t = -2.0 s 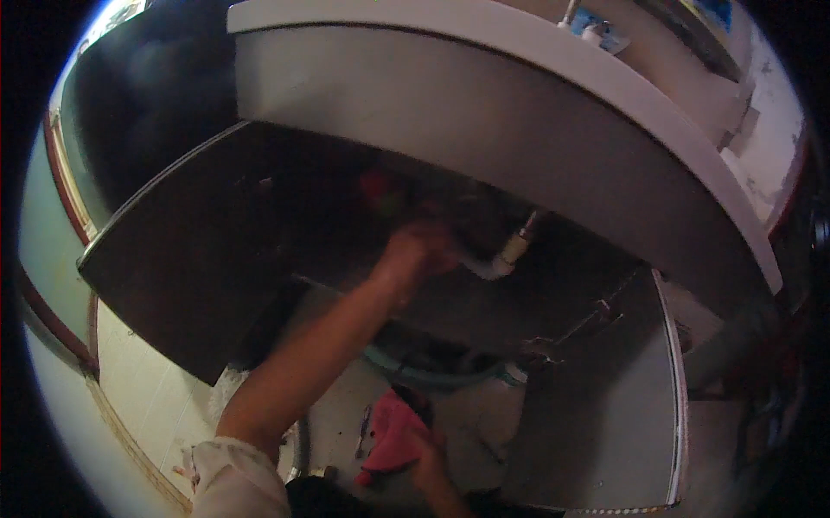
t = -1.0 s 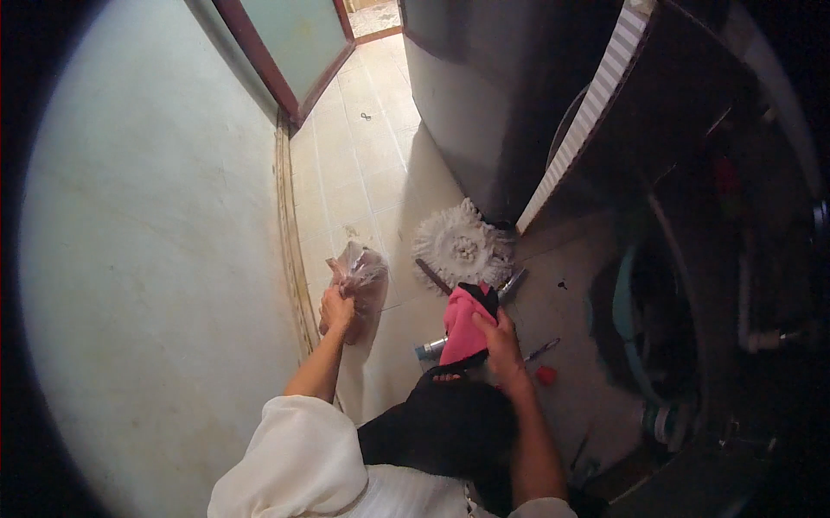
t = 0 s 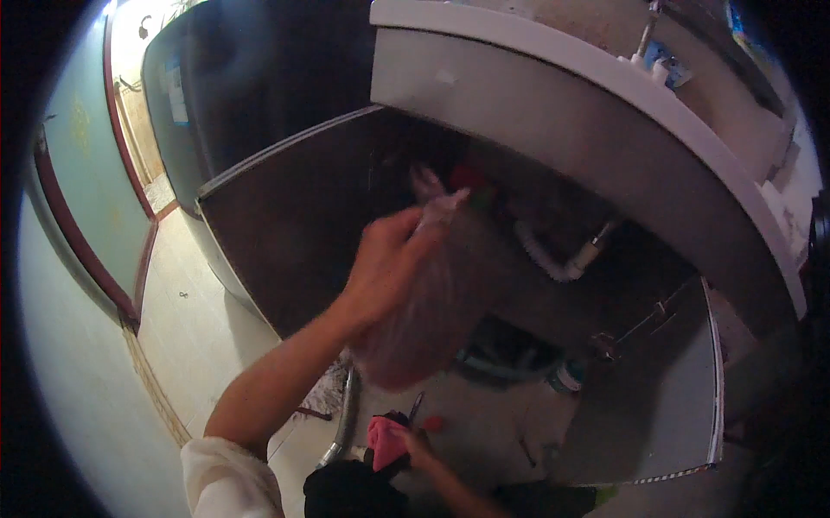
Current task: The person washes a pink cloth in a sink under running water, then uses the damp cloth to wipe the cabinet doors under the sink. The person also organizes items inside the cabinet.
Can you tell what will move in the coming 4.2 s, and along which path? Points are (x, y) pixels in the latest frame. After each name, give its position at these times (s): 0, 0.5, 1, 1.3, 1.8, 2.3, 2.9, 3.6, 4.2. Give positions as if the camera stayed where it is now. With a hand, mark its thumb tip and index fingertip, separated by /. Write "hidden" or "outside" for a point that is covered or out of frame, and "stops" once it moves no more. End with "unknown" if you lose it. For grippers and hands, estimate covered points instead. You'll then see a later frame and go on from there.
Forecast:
pink cloth with black trim: (386, 442) (399, 435) (401, 436) (406, 435) (408, 409) (506, 317) (521, 287) (496, 317) (515, 326)
translucent plastic bag with reddish contents: (421, 304) (444, 234) (433, 211) stops
red and green plastic item: (472, 185) hidden hidden hidden hidden hidden hidden (465, 201) (496, 210)
left hand: (436, 229)/(436, 231) (452, 186)/(441, 172) (372, 391)/(364, 389) (394, 357)/(385, 341) (506, 231)/(508, 220) (489, 203)/(489, 194) (477, 184)/(477, 174) (484, 198)/(479, 190) (489, 259)/(492, 225)
right hand: (390, 426)/(387, 424) (405, 421)/(400, 418) (407, 425)/(403, 424) (417, 421)/(420, 416) (422, 405)/(424, 394) (520, 322)/(530, 309) (551, 287)/(554, 280) (537, 320)/(539, 309) (541, 325)/(535, 310)

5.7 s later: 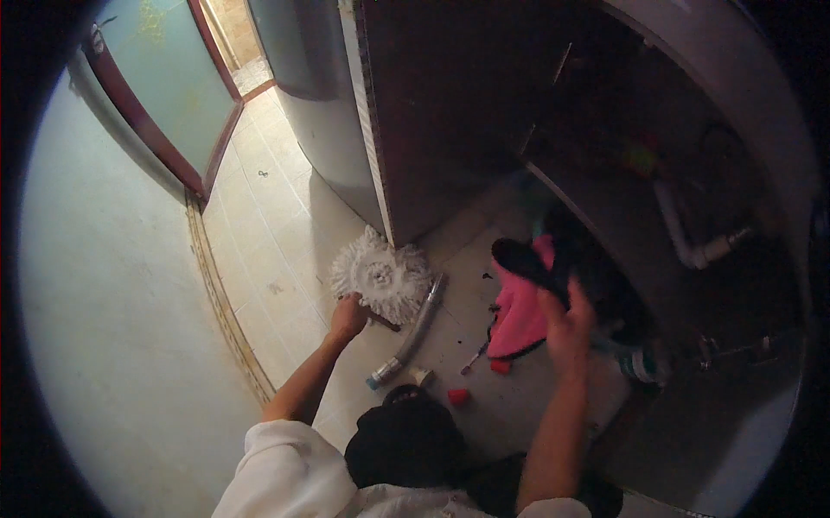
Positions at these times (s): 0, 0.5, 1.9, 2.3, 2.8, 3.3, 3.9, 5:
pink cloth with black trim: (524, 298) (540, 348) (554, 357) (556, 348) (519, 348) (512, 369) (529, 343) (631, 310)
white round mop head: (381, 275) (401, 278) (638, 134) (648, 123) stops
silver flexible drain hose: (415, 335) (415, 335) (415, 335) (415, 335) (422, 321) (448, 316) (495, 328) (665, 168)
left hand: (369, 305)/(363, 296) (382, 301)/(380, 282) (623, 130)/(625, 118) (560, 249)/(563, 240) (414, 341)/(405, 329) (439, 319)/(450, 319) (455, 350)/(473, 317) (671, 176)/(664, 158)
right hand: (551, 290)/(564, 267) (546, 346)/(555, 334) (575, 363)/(579, 346) (569, 336)/(576, 317) (516, 336)/(530, 314) (527, 361)/(522, 342) (554, 343)/(545, 321) (652, 336)/(646, 308)

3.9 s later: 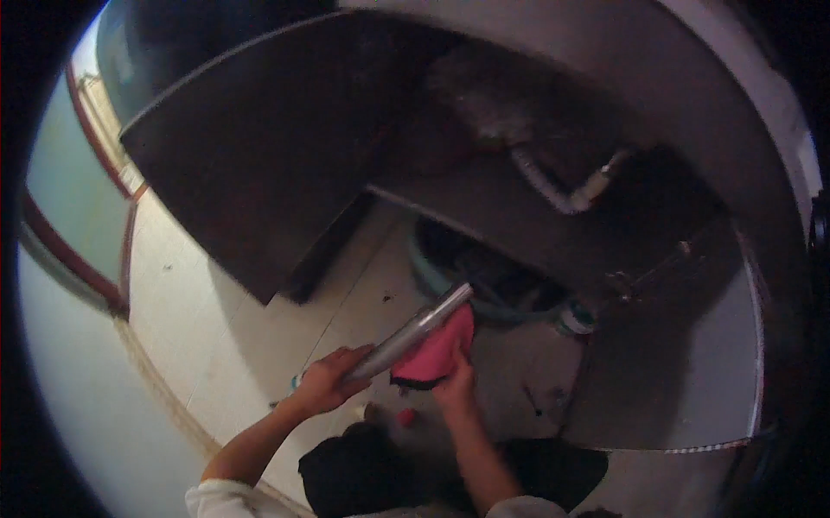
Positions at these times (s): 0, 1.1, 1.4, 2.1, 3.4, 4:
pink cloth with black trim: (436, 350) (515, 283) (524, 261) (480, 349) (476, 377) (426, 402)
silver flexible drain hose: (389, 350) (522, 132) (506, 119) (520, 142) stops
purple and white toothbrush: (405, 368) (405, 368) (405, 368) (399, 367) (598, 243) (598, 243)
red cap: (422, 374) (422, 374) (422, 374) (422, 374) (416, 381) (392, 419)
left hand: (364, 382)/(367, 347) (526, 138)/(515, 125) (517, 145)/(502, 138) (386, 393)/(381, 387) (409, 392)/(420, 374) (391, 433)/(400, 418)
right hand: (458, 340)/(445, 324) (547, 298)/(532, 274) (565, 271)/(546, 251) (511, 336)/(502, 309) (502, 365)/(488, 349) (439, 384)/(442, 383)

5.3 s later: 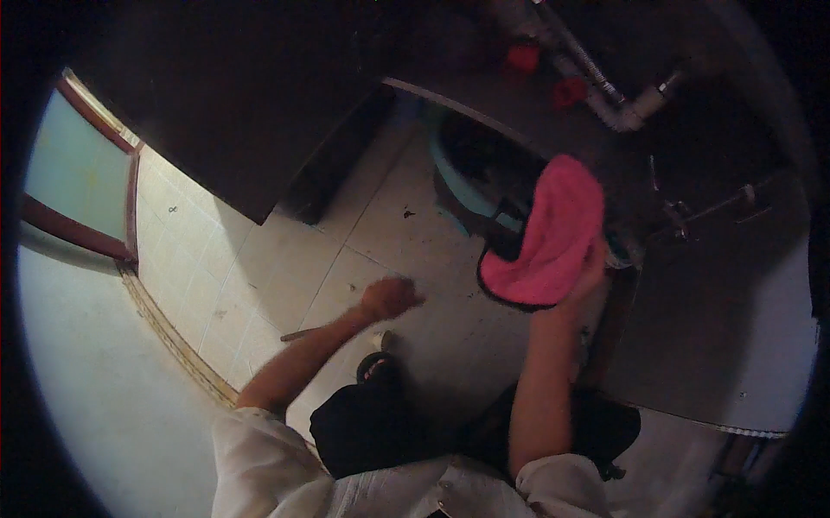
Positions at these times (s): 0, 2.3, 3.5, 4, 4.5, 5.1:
pink cloth with black trim: (550, 240) (451, 284) (524, 218) (572, 215) (543, 174) (534, 224)
brown stick: (303, 334) (320, 332) hidden hidden hidden hidden
left hand: (427, 301)/(415, 295) (308, 328)/(308, 314) (466, 21)/(448, 8) (462, 29)/(457, 12) (532, 157)/(523, 123) (486, 252)/(490, 232)
right hand: (605, 230)/(587, 195) (485, 248)/(458, 236) (569, 202)/(537, 173) (605, 212)/(599, 201) (551, 153)/(553, 142) (475, 278)/(535, 219)

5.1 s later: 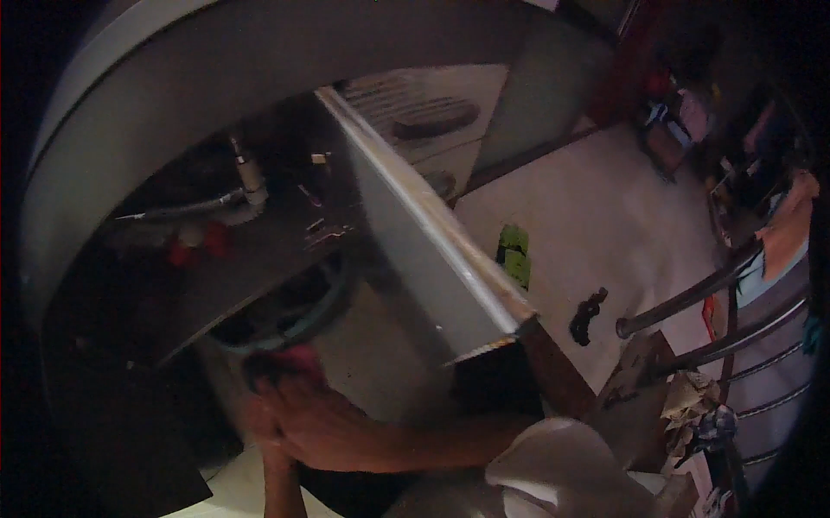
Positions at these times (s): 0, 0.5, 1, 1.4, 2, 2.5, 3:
pink cloth with black trim: (285, 366) (389, 416) (401, 397) (406, 383) (398, 383) (350, 391) (334, 404)
thin dark red brush: (429, 323) (429, 323) (395, 324) (435, 301) (558, 225) (288, 306) (304, 216)
grey cabinet door with ribbed front: (421, 240) (322, 298) (254, 334) (254, 334) (425, 220) (440, 228) (440, 228)
left hand: (295, 401)/(286, 385) (381, 427)/(379, 411) (394, 405)/(391, 402) (396, 391)/(395, 389) (383, 363)/(387, 361) (318, 374)/(335, 361) (302, 393)/(316, 375)
right hand: (287, 447)/(270, 387) (486, 322)/(473, 322) (439, 328)/(439, 326) (441, 340)/(441, 337) (543, 239)/(542, 231) (325, 360)/(319, 331) (317, 252)/(312, 233)

